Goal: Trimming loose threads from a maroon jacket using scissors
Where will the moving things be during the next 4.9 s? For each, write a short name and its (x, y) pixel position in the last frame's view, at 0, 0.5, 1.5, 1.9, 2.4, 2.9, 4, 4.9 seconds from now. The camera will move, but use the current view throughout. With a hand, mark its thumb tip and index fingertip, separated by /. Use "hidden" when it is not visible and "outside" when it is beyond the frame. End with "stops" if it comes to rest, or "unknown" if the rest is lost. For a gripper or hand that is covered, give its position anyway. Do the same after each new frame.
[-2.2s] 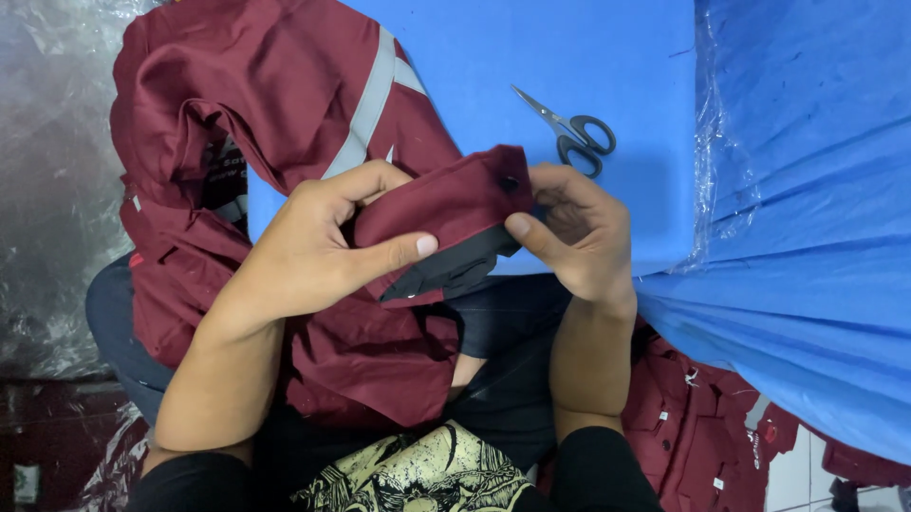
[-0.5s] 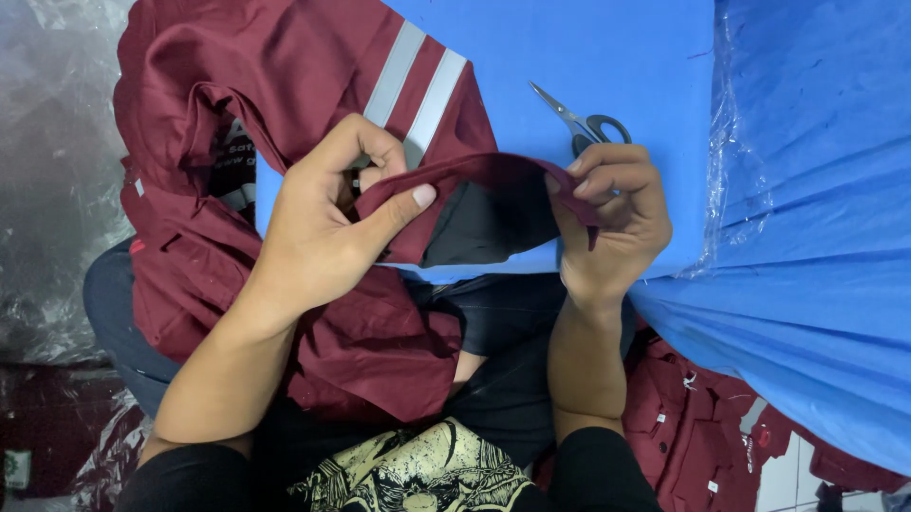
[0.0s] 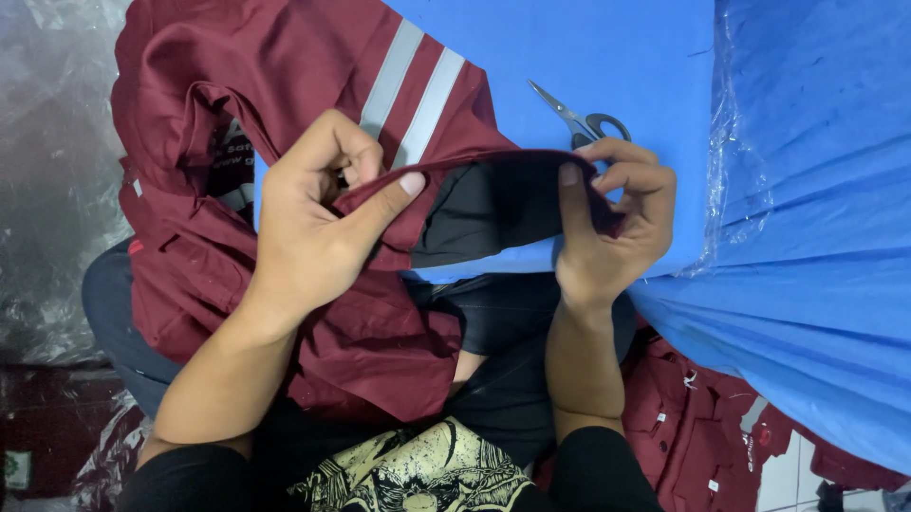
left hand: (416, 174)/(365, 189) (397, 178)/(360, 163) (429, 179)/(410, 168) (448, 231)/(424, 229) (467, 250)/(483, 229) (458, 207)/(410, 180) (456, 197)/(392, 208) (450, 207)/(447, 217)
right hand: (573, 162)/(602, 189) (569, 168)/(595, 184) (466, 218)/(444, 214) (460, 242)/(469, 210) (535, 188)/(544, 175) (547, 185)/(556, 159) (464, 232)/(500, 177) (477, 222)/(495, 204)

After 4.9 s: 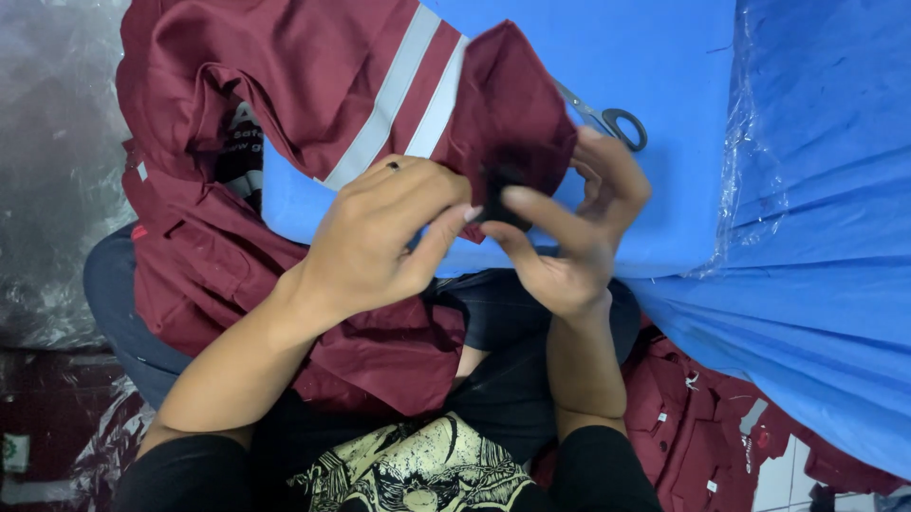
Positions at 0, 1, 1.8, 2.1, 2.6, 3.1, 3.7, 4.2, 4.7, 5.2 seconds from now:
black-handled scissors: (598, 119) (598, 119) (598, 119) (598, 119) (598, 119) (588, 160) (596, 190) (538, 241) (536, 226) (532, 224)
left hand: (467, 202)/(463, 212) (472, 208)/(462, 229) (455, 179)/(454, 170) (456, 177)/(455, 172) (458, 187)/(457, 187) (457, 199)/(450, 192) (455, 205)/(449, 184) (440, 190)/(452, 204) (442, 191)/(443, 210) (446, 191)/(438, 215)
right hand: (492, 218)/(511, 200) (490, 210)/(493, 188) (496, 188)/(517, 174) (484, 207)/(481, 194) (617, 139)/(620, 112) (597, 181)/(610, 166) (594, 208)/(624, 204) (539, 259)/(579, 234) (550, 234)/(585, 218) (544, 230)/(579, 213)

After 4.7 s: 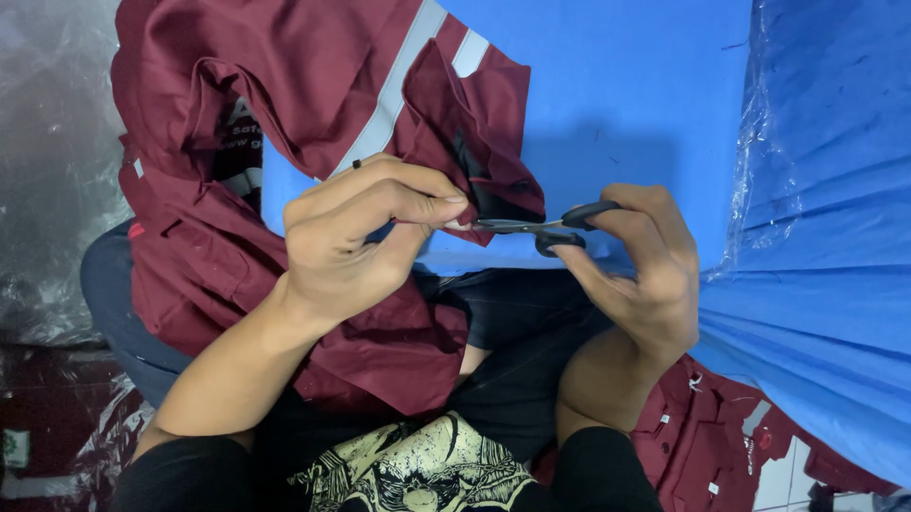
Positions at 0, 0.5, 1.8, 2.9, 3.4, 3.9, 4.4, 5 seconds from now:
black-handled scissors: (544, 229) (540, 227) (577, 204) (537, 236) (533, 244) (527, 243) (527, 241) (565, 222)
left hand: (448, 194)/(450, 213) (453, 194)/(444, 219) (438, 189)/(454, 197) (482, 225)/(471, 189) (478, 233)/(468, 207) (442, 199)/(470, 203) (433, 201)/(470, 206) (475, 227)/(476, 187)
right hand: (557, 236)/(595, 221) (552, 232)/(588, 216) (575, 212)/(611, 207) (539, 249)/(585, 235) (534, 267)/(585, 246) (537, 261)/(575, 247) (538, 256)/(576, 248) (566, 237)/(608, 230)

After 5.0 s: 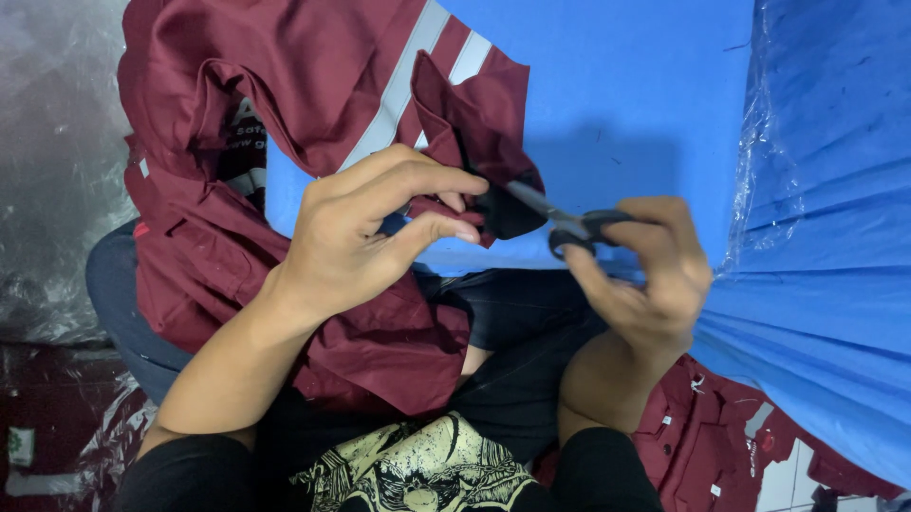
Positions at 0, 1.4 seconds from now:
black-handled scissors: (567, 222) (612, 119)
left hand: (477, 226)/(478, 186) (453, 205)/(423, 140)
right hand: (567, 237)/(609, 229) (541, 206)/(559, 181)

